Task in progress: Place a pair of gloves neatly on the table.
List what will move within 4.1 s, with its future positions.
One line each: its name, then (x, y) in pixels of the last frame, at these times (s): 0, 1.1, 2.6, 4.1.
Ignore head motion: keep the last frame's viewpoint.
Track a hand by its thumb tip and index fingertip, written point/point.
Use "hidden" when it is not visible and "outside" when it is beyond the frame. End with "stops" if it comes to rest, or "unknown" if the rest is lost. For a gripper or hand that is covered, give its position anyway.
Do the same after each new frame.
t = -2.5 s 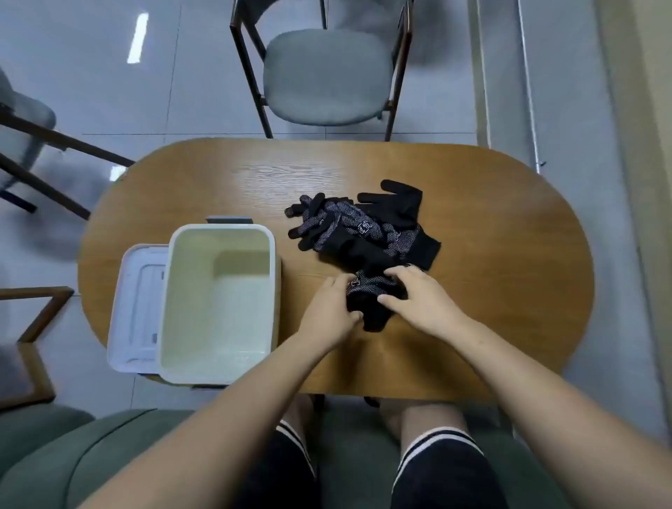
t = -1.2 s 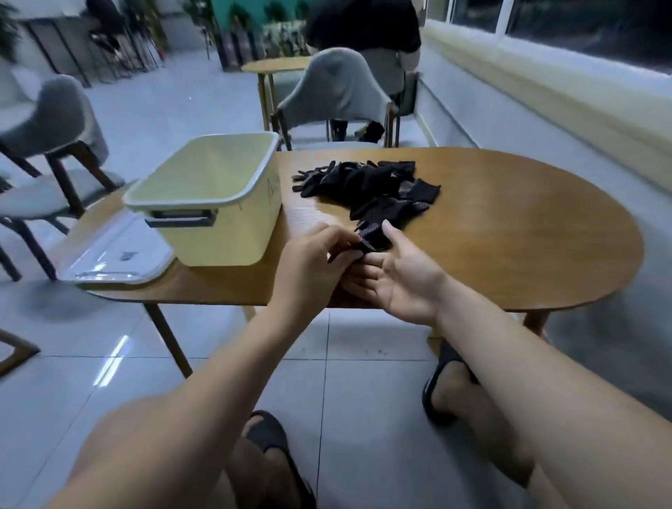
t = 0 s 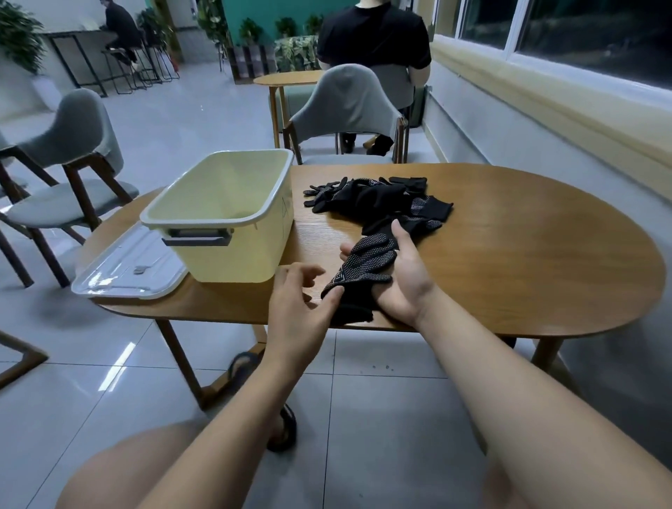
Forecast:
black dotted glove: (362, 273) (357, 267) outside outside
left hand: (338, 288)/(325, 274) (348, 252)/(351, 240) (387, 507)/(392, 478) (454, 416)/(463, 388)
right hand: (392, 222)/(346, 247) (370, 260)/(351, 276) (398, 317)/(367, 335) (519, 449)/(517, 441)

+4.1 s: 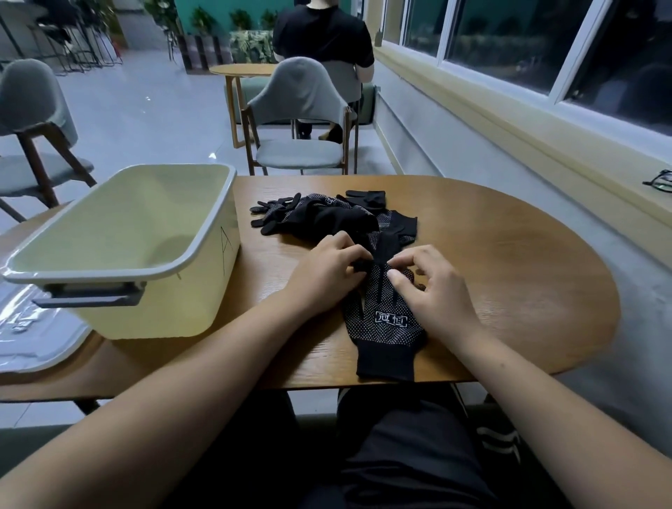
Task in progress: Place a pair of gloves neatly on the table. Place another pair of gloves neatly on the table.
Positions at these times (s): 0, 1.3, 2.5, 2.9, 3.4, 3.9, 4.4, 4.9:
black dotted glove: (385, 315) (393, 329) (369, 340) stops
black dotted glove: hidden (314, 295) (284, 326) (280, 338) (279, 321) (272, 343) (283, 348) (280, 351)
black dotted glove: hidden hidden (232, 300) (232, 300) (232, 300) (232, 300) (229, 294) (228, 281)
left hand: (364, 276)/(370, 259) (308, 286)/(297, 275) (306, 331)/(307, 323) (304, 359)/(306, 351) (315, 372)/(316, 360) (301, 354)/(312, 351) (304, 336)/(315, 331) (299, 329)/(308, 319)
right hand: (394, 274)/(392, 268) (390, 287)/(390, 274) (333, 247)/(269, 286) (331, 245)/(270, 289) (328, 215)/(272, 260) (317, 200)/(303, 228) (292, 277)/(284, 256) (278, 246)/(283, 244)

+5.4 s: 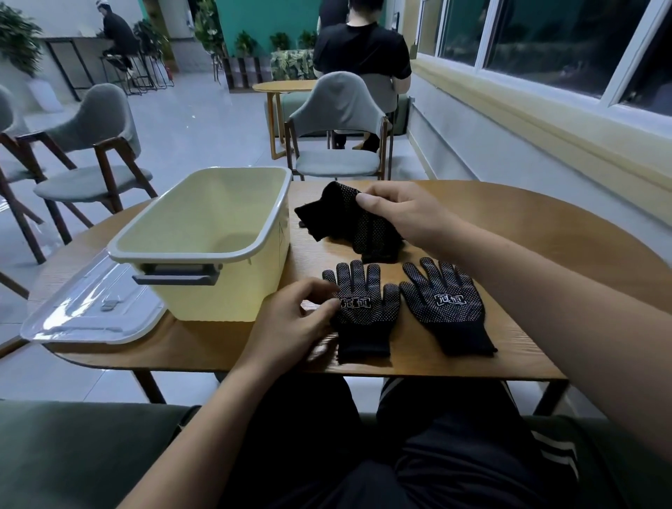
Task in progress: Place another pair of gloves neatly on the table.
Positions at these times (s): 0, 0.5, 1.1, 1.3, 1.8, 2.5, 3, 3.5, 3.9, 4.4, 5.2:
black dotted glove: (349, 219) (358, 275) (371, 261) (372, 253) (405, 229) (478, 266) (480, 290) (473, 295) (468, 299) (472, 302) (458, 301)
left hand: (334, 301)/(337, 293) (318, 284)/(325, 273) (340, 231)/(345, 226) (344, 209)/(348, 200) (389, 203)/(391, 192) (463, 288)/(461, 282) (468, 321)/(471, 318) (470, 339)/(470, 338) (473, 344)/(469, 342) (466, 345)/(465, 343) (459, 342)/(461, 337)
right hand: (362, 199)/(362, 217) (373, 255)/(368, 272) (397, 222)/(392, 252) (418, 200)/(412, 233) (425, 208)/(356, 286) (481, 208)/(414, 246) (475, 219)/(421, 254) (472, 219)/(418, 260) (487, 217)/(444, 239) (463, 266)/(459, 238) (454, 266)/(456, 260)

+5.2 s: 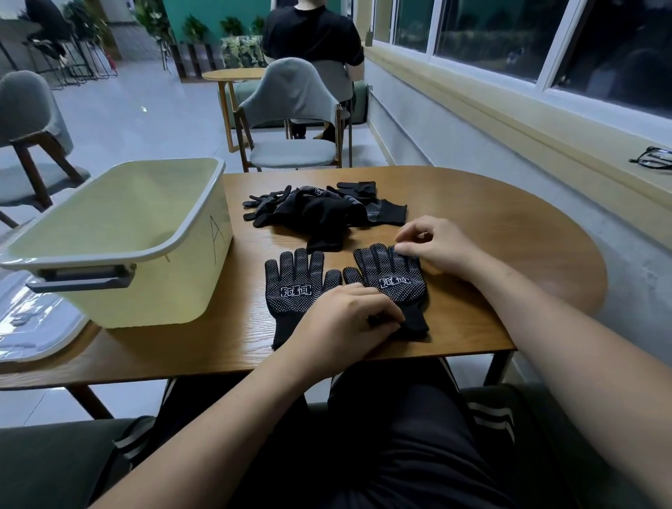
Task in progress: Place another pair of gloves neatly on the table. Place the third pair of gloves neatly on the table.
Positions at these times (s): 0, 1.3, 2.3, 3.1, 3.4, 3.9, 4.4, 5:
black dotted glove: (296, 293) (296, 293) (296, 293) (296, 293) (296, 293) (310, 296) (298, 303) (298, 303)
black dotted glove: (393, 284) (382, 283) (382, 270) (392, 274) (381, 282) stops
black dotted glove: (380, 212) (380, 212) (379, 217) (378, 220) (378, 219) (376, 219) (375, 193) (315, 224)
left hand: (396, 324)/(397, 319) (396, 323)/(402, 320) (365, 281)/(371, 274) (405, 330)/(421, 312) (381, 320)/(398, 302) (321, 295)/(321, 281) (305, 283)/(308, 280) (302, 246)/(274, 205)
right hand: (396, 251)/(398, 244) (360, 240)/(367, 232) (406, 219)/(405, 211) (404, 213)/(408, 204) (401, 217)/(405, 208) (391, 213)/(399, 204) (370, 158)/(374, 142) (298, 167)/(298, 145)

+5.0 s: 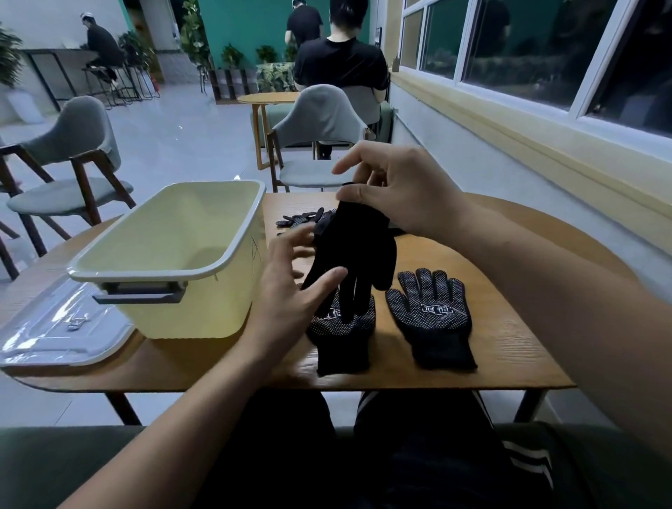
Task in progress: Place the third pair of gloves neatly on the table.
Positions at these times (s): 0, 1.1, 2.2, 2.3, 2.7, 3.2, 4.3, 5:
black dotted glove: (355, 250) (333, 235) (338, 307) (337, 310) (334, 317) (328, 316) (321, 321) (306, 323)
left hand: (340, 270)/(315, 229) (343, 208)/(339, 207) (345, 344)/(346, 333) (342, 351)/(345, 339) (344, 358)/(344, 344) (337, 350)/(339, 330) (333, 339)/(337, 304) (313, 322)/(330, 297)
right hand: (342, 195)/(342, 175) (366, 212)/(312, 284) (356, 232)/(310, 278) (354, 234)/(312, 279) (347, 239)/(312, 281) (331, 234)/(306, 283) (343, 328)/(345, 279) (330, 332)/(335, 307)

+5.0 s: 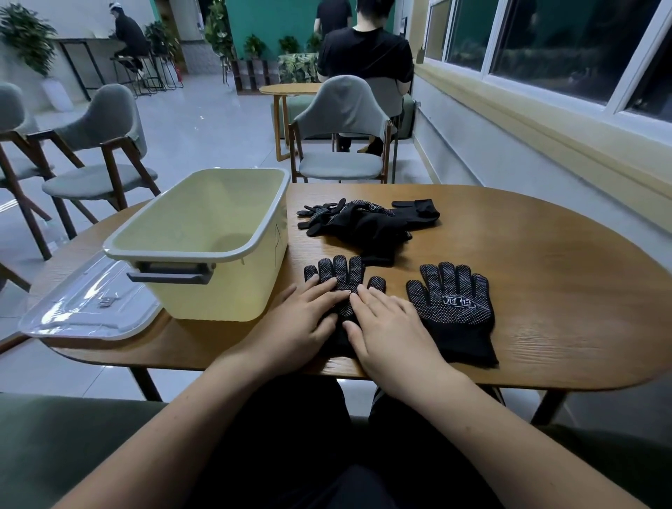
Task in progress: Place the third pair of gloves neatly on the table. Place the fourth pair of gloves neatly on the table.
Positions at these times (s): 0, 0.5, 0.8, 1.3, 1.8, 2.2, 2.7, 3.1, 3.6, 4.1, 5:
black dotted glove: (376, 233) (371, 229) (372, 229) (366, 225) (383, 208) (393, 198) (366, 240) (356, 242) (330, 234) (363, 208) (342, 286)
left hand: (333, 310)/(350, 287) (333, 306)/(334, 289) (330, 305)/(332, 294) (331, 303)/(332, 295) (329, 299)/(332, 292) (331, 292)/(328, 262) (362, 209)/(354, 185) (365, 201)/(354, 192) (355, 188)/(343, 192) (356, 212)/(349, 205) (334, 326)/(334, 319)
right hand: (350, 320)/(355, 297) (388, 265)/(378, 251) (385, 267)/(376, 258) (390, 239)/(377, 231) (408, 169)/(398, 160) (409, 148)/(401, 128) (378, 176)/(362, 150) (394, 173)/(386, 149) (362, 207)/(345, 260) (385, 185)/(311, 239) (369, 210)/(318, 253)

